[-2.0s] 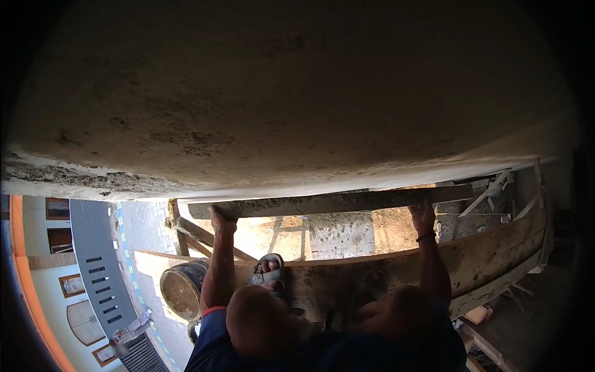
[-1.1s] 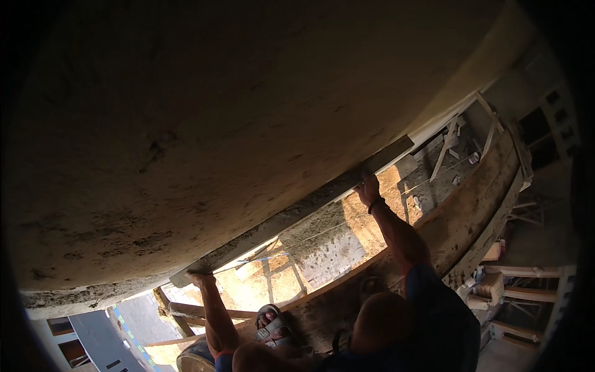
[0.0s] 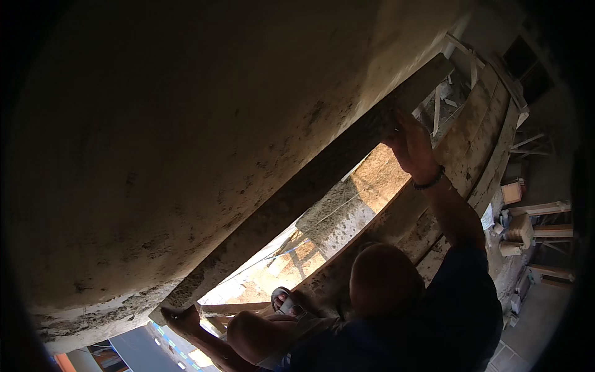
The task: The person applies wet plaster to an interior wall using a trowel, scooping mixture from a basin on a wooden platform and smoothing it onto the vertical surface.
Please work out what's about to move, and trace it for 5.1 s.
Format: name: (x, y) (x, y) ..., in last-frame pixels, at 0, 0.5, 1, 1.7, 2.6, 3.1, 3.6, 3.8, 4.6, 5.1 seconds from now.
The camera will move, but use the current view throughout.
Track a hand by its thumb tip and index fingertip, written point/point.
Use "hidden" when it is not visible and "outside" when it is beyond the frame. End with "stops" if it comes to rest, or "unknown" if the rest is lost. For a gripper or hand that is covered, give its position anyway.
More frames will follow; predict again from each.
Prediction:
long wooden screed board: (297, 191) (303, 216) hidden hidden hidden hidden hidden hidden hidden hidden
left hand: (160, 307)/(163, 294) (132, 329)/(139, 315) unknown
right hand: (402, 113)/(391, 108) (422, 120)/(414, 121) (517, 220)/(503, 217) (538, 313)/(536, 302) unknown

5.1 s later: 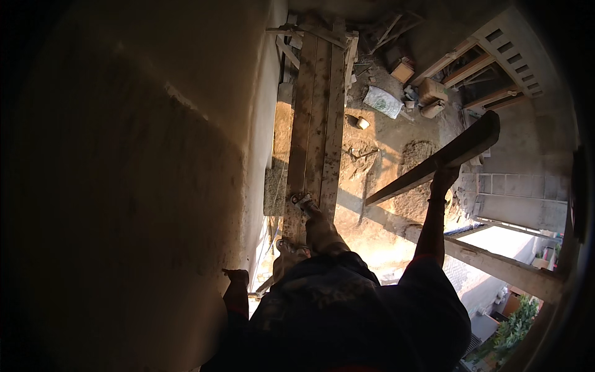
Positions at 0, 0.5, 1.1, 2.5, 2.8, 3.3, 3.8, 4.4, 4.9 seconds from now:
long wooden screed board: (437, 164) (405, 176) (308, 165) (261, 223) (258, 225) (259, 224) (288, 184) (286, 174) (276, 209)
pointed metal trowel: hidden hidden (297, 293) (317, 270) (322, 278) (323, 285) (249, 259) (242, 146) (243, 154)
left hand: (245, 275)/(241, 270) (257, 259)/(247, 253) (287, 305)/(290, 305) (307, 274)/(309, 270) (322, 276)/(322, 274) (330, 281)/(333, 280) (273, 279)/(254, 273) (289, 217)/(259, 188) (289, 224)/(263, 202)
right hand: (434, 157)/(451, 150) (416, 165)/(428, 155) (318, 140)/(310, 122) (243, 225)/(221, 207) (247, 227)/(225, 210) (251, 224)/(228, 207) (273, 184)/(260, 165) (280, 197)/(282, 175) (293, 204)/(282, 183)

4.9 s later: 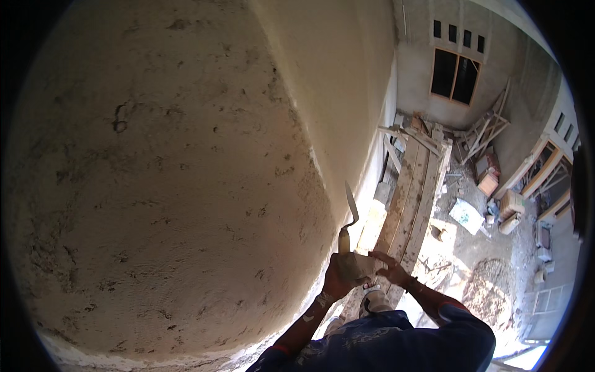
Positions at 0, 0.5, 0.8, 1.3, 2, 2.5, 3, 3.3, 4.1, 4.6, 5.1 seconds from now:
long wooden screed board: (361, 268) (361, 280) (359, 260) (410, 188) (428, 189) (406, 194) (386, 201) (427, 196) (475, 212) (470, 251) (394, 243)
pointed metal trowel: (352, 219) (407, 212) (470, 236) (471, 247) (472, 264) (460, 258) (470, 260) (480, 251) (487, 242) (477, 244) (467, 245)
left hand: (367, 280)/(354, 257) (385, 283)/(388, 251) (393, 261)/(384, 233) (462, 203)/(452, 172) (472, 142)/(470, 119) (366, 77)/(382, 59) (449, 179)/(472, 136) (485, 196)/(500, 154) (491, 225)/(501, 185) (488, 250)/(497, 206) (431, 236)/(431, 214)
right hand: (374, 269)/(371, 252) (393, 225)/(387, 223) (454, 245)/(451, 247) (448, 269)/(452, 262) (456, 277)/(457, 279) (444, 271)/(449, 269) (462, 278)/(465, 277) (462, 281)/(473, 269) (455, 268)/(476, 246) (448, 255)/(457, 249) (448, 268)/(463, 254)

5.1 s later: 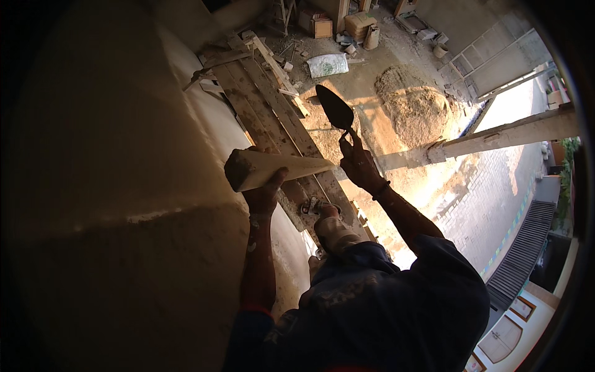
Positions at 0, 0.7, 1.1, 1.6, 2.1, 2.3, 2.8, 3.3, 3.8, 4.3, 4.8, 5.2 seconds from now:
long wooden screed board: (284, 167) (276, 192) (224, 143) (205, 119) (193, 145) (204, 142) (267, 135) stops
pointed metal trowel: (342, 119) (360, 169) (366, 193) (381, 184) (370, 180) (366, 178) (325, 186) (326, 176) (318, 162) (326, 139) (299, 161) (310, 142)
left hand: (285, 171)/(261, 151) (246, 200)/(217, 184) (172, 123)/(154, 123) (159, 113)/(145, 113) (140, 152)/(138, 152) (138, 154)/(139, 151) (300, 228)/(297, 229) (317, 231)/(314, 233) (315, 227)/(313, 227) stops
right hand: (344, 161)/(345, 133) (354, 184)/(356, 182) (368, 210)/(371, 208) (380, 202)/(386, 200) (371, 190)/(377, 194) (371, 186)/(375, 190) (336, 192)/(336, 187) (338, 177)/(336, 174) (330, 165)/(329, 161) (324, 151)/(324, 152) (305, 171)/(307, 169) (310, 154)/(312, 152)

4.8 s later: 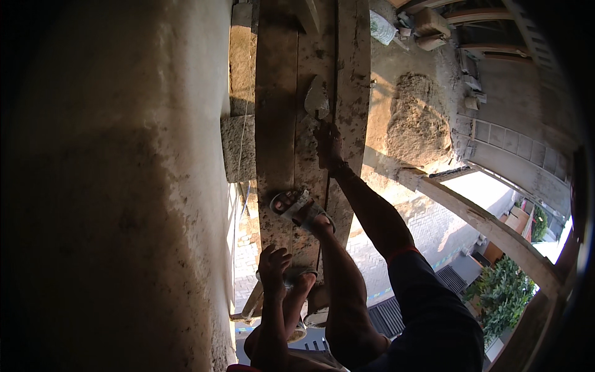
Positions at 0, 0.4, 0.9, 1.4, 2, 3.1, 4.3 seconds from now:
pointed metal trowel: (317, 104) (369, 91) (381, 95) (327, 67) (322, 103) (300, 159) (387, 215)
left hand: (279, 253)/(274, 246) (279, 253)/(275, 246) (280, 252)/(276, 244) (279, 250)/(277, 243) (285, 260)/(281, 249) (287, 266)/(283, 255) (272, 295)/(274, 285)
right hand: (317, 130)/(320, 127) (352, 109)/(356, 108) (369, 111)/(364, 113) (314, 83)/(314, 82) (334, 130)/(336, 116) (306, 184)/(306, 183) (397, 228)/(395, 236)

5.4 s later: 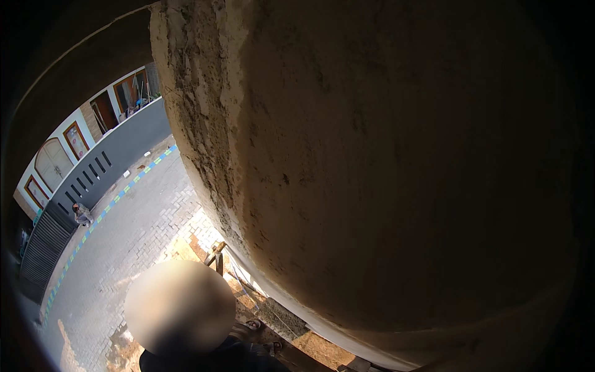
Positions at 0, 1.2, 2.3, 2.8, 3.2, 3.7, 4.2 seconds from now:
pointed metal trowel: hidden (357, 363) (337, 346) (327, 354) (324, 338) (299, 331) (283, 321)
left hand: (225, 298)/(223, 302) (225, 345)/(224, 347) outside outside outside (213, 337)/(214, 339) (197, 318)/(197, 315)
right hand: (328, 337)/(329, 339) (351, 369)/(353, 368) (346, 354)/(349, 354) (337, 360)/(339, 359) (333, 345)/(336, 344) (307, 337)/(309, 337) (293, 337)/(294, 334)

